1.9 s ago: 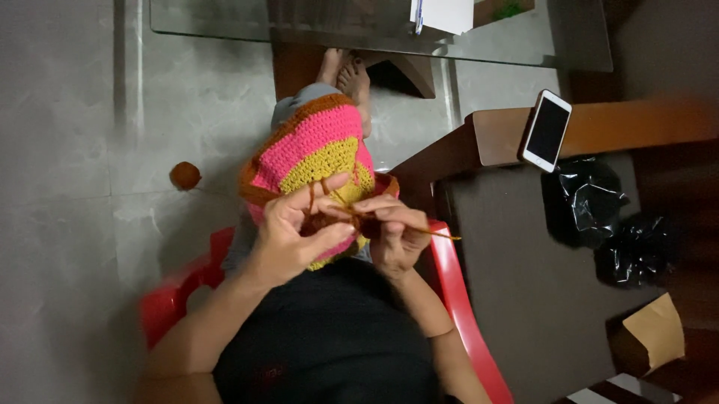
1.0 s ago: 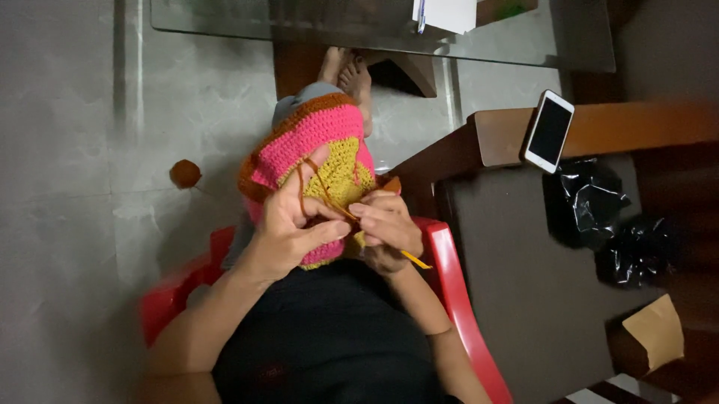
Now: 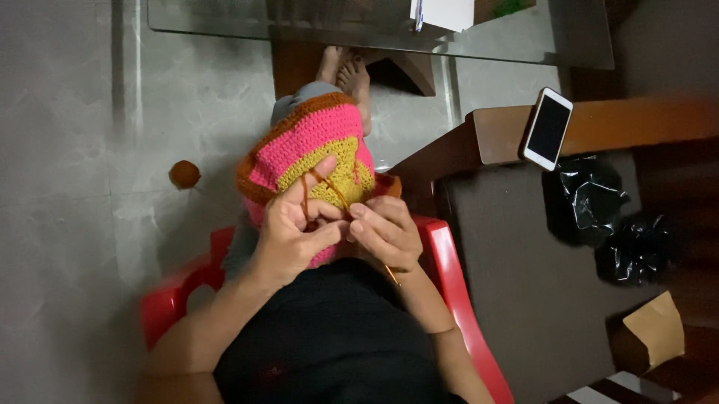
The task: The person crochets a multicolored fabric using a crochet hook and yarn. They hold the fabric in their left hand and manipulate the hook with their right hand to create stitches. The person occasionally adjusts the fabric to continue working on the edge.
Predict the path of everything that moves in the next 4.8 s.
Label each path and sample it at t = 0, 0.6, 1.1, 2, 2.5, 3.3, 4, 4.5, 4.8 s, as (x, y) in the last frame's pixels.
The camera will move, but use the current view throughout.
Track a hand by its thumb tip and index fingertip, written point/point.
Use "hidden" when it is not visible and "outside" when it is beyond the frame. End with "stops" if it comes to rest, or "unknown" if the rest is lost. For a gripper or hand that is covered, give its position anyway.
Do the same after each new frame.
orange crochet hook: (371, 241) (403, 241) (396, 201) (402, 209) (407, 213) (379, 242) (398, 219) (404, 207) (385, 234)
brown yarn ball: (184, 174) (184, 174) (184, 174) (184, 174) (184, 174) (184, 174) (184, 174) (197, 170) (184, 152)
left hand: (348, 228)/(333, 161) (325, 241)/(341, 194) (350, 232)/(355, 196) (351, 235)/(339, 165) (341, 231)/(340, 176) (358, 231)/(352, 177) (354, 231)/(353, 196) (332, 254)/(346, 190) (350, 232)/(332, 174)
right hand: (345, 234)/(347, 228) (411, 245)/(396, 240) (404, 197)/(394, 198) (409, 205)/(396, 200) (407, 205)/(391, 207) (352, 242)/(362, 235) (401, 218)/(386, 213) (415, 200)/(398, 203) (358, 239)/(361, 224)

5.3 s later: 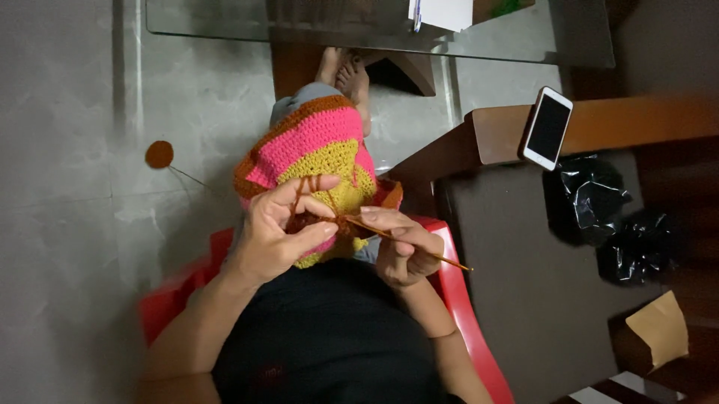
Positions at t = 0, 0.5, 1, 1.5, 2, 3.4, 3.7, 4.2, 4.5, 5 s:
orange crochet hook: (404, 242) (399, 222) (399, 213) (390, 234) (388, 244) (367, 235) (387, 215) (407, 207) (401, 220) (378, 249)
brown yarn ball: (160, 155) (173, 153) stops
left hand: (340, 227)/(335, 169) (359, 234)/(348, 170) (315, 249)/(323, 152) (350, 226)/(294, 146) (343, 236)/(309, 144) (357, 237)/(338, 166) (353, 241)/(348, 170) (336, 240)/(342, 178) (334, 236)/(338, 179) (328, 220)/(337, 183)
right hand: (410, 252)/(391, 239) (391, 221)/(379, 216) (406, 206)/(392, 210) (380, 232)/(373, 224) (377, 252)/(370, 236) (349, 240)/(355, 236) (401, 213)/(381, 213) (421, 203)/(401, 209) (407, 215)/(394, 221) (355, 250)/(354, 245)

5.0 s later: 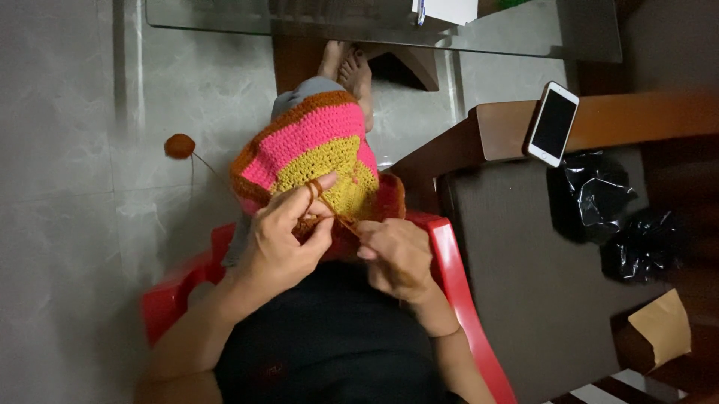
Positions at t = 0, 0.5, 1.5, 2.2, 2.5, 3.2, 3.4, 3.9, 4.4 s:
orange crochet hook: (380, 249) (383, 248) (407, 212) (383, 239) (369, 239) (382, 227) (372, 236) (416, 235) (388, 228)
left hand: (330, 219)/(338, 182) (342, 230)/(336, 175) (323, 204)/(328, 198) (349, 224)/(314, 164) (330, 215)/(323, 179) (347, 234)/(330, 166) (352, 238)/(333, 161) (331, 243)/(344, 195) (352, 242)/(339, 177)
right hand: (357, 250)/(355, 245) (358, 248)/(352, 239) (411, 207)/(397, 210) (357, 239)/(353, 224) (351, 242)/(353, 234) (366, 231)/(361, 219) (346, 237)/(354, 228) (437, 247)/(413, 233) (377, 226)/(367, 218)

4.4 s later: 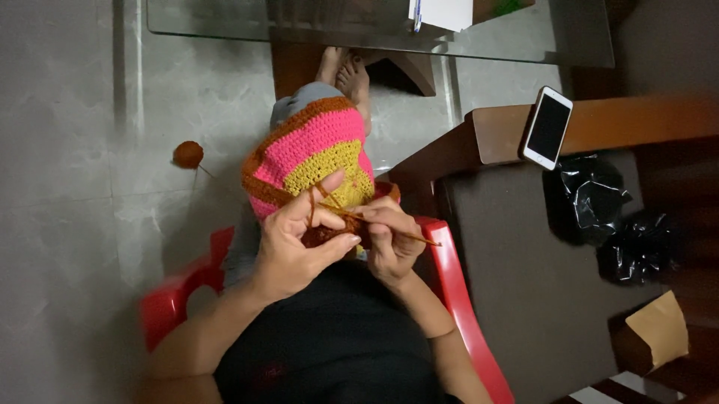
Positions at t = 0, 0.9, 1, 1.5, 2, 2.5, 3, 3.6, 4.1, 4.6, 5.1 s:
orange crochet hook: (388, 228) (392, 206) (396, 207) (364, 251) (411, 233) (377, 233) (384, 239) (405, 230) (388, 224) (365, 240) (405, 244)
left hand: (352, 242)/(339, 178) (334, 245)/(340, 206) (334, 244)/(341, 211) (344, 225)/(332, 183) (330, 231)/(328, 223) (345, 229)/(305, 156) (335, 235)/(311, 156) (330, 226)/(323, 158) (353, 230)/(330, 159) (347, 229)/(333, 159) (319, 234)/(334, 187)
right hand: (376, 226)/(366, 219) (409, 192)/(390, 199) (412, 196)/(394, 203) (340, 240)/(345, 237) (421, 236)/(403, 233) (359, 241)/(352, 222) (368, 244)/(356, 226) (406, 232)/(391, 230) (383, 225)/(371, 214) (344, 240)/(347, 231) (414, 248)/(392, 246)

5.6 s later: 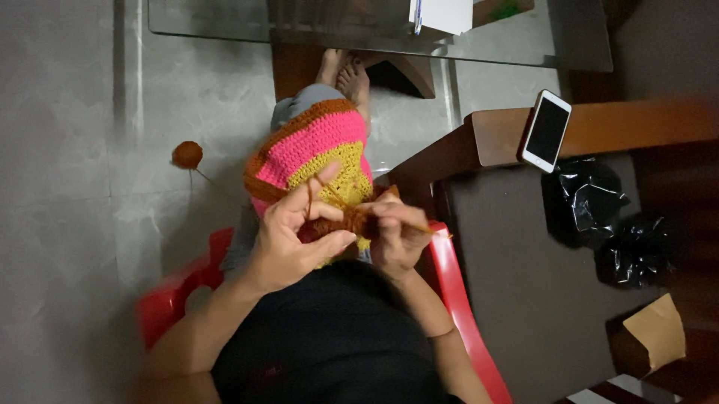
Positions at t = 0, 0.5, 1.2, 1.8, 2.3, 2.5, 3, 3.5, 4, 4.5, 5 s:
pink, yellow and brown crocheted fabric: (318, 168) (320, 173) (323, 173) (321, 176) (321, 177) (319, 176) (284, 216) (230, 179) (262, 228) (258, 252) (263, 257)
orange crochet hook: (399, 222) (377, 215) (384, 207) (402, 210) (404, 215) (390, 209) (333, 213) (413, 89) (329, 209) (324, 193) (326, 253)
left hand: (351, 241)/(332, 168) (350, 229)/(313, 147) (353, 232)/(312, 147) (344, 239)/(326, 154) (335, 243)/(338, 165) (347, 219)/(317, 148) (297, 213)/(298, 216) (120, 221)/(118, 242) (289, 229)/(291, 238) (255, 252)/(193, 175) (246, 223)/(143, 191)
right hand: (391, 219)/(379, 212) (371, 214)/(364, 209) (397, 201)/(383, 203) (419, 208)/(403, 206) (421, 216)/(402, 215) (387, 203)/(378, 204) (300, 232)/(298, 186) (408, 163)/(418, 142) (304, 229)/(283, 200) (304, 193)/(291, 195) (294, 235)/(281, 221)

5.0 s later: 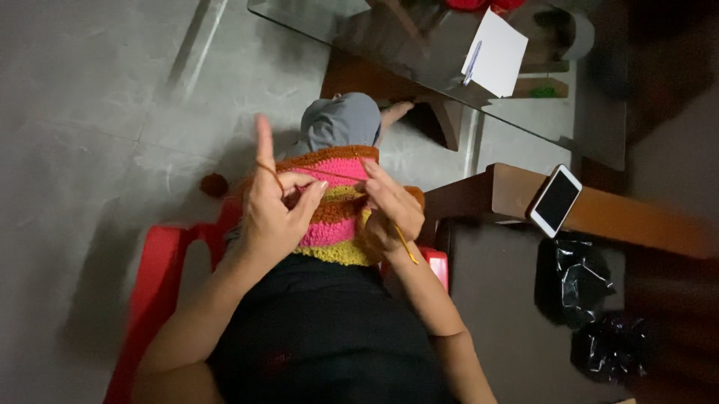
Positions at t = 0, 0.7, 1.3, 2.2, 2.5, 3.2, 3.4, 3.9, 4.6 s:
pink, yellow and brown crocheted fabric: (331, 211) (351, 210) (347, 191) stops
orange crochet hook: (391, 222) (419, 197) (396, 185) (419, 185) (392, 223) (403, 198) (395, 203) (419, 206) (414, 186)
left hand: (321, 180)/(255, 120) (356, 186)/(305, 111) (374, 200)/(315, 118) (357, 206)/(350, 134) (373, 204)/(359, 132) (371, 201)/(360, 142) (358, 191)/(347, 132) (358, 198)/(359, 152) (362, 185)/(360, 187)
right hand: (371, 197)/(360, 183) (382, 179)/(375, 172) (387, 176)/(376, 170) (404, 180)/(388, 186) (366, 202)/(367, 197) (377, 186)/(371, 180) (364, 188)/(366, 180) (410, 199)/(393, 195) (408, 179)/(396, 185)

